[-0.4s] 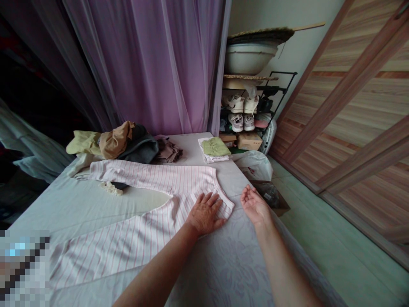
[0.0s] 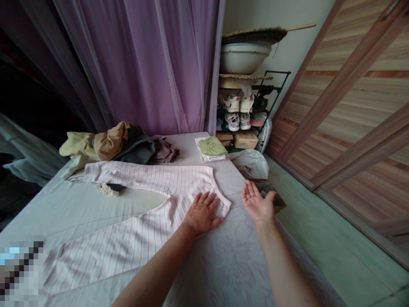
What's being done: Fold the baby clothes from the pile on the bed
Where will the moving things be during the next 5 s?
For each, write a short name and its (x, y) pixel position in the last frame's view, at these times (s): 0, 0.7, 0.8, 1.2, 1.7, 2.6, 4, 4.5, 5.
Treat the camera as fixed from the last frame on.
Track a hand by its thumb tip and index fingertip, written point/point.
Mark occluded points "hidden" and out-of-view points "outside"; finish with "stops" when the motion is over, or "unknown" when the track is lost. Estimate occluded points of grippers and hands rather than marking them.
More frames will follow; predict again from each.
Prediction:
right hand: (273, 191)/(254, 182) (264, 188)/(243, 179) (260, 188)/(239, 179) (286, 172)/(263, 160) (210, 185)/(205, 183) (206, 190)/(201, 192) (224, 180)/(224, 179) (233, 180)/(238, 174) (225, 182)/(225, 179)

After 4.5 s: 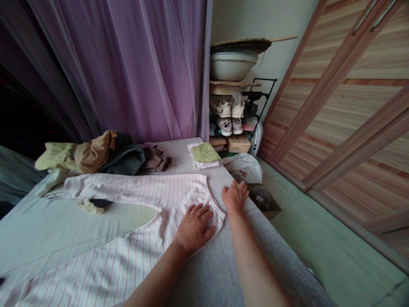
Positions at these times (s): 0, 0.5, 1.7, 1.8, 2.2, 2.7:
left hand: (213, 231)/(214, 214) (213, 231)/(214, 214) (154, 262)/(160, 239) (139, 262)/(146, 240) (66, 269)/(72, 262) (33, 288)/(26, 293)
right hand: (228, 188)/(232, 182) (220, 191)/(219, 188) (216, 208)/(214, 202) (216, 210)/(214, 203) (215, 212)/(214, 205) (215, 215)/(215, 209)

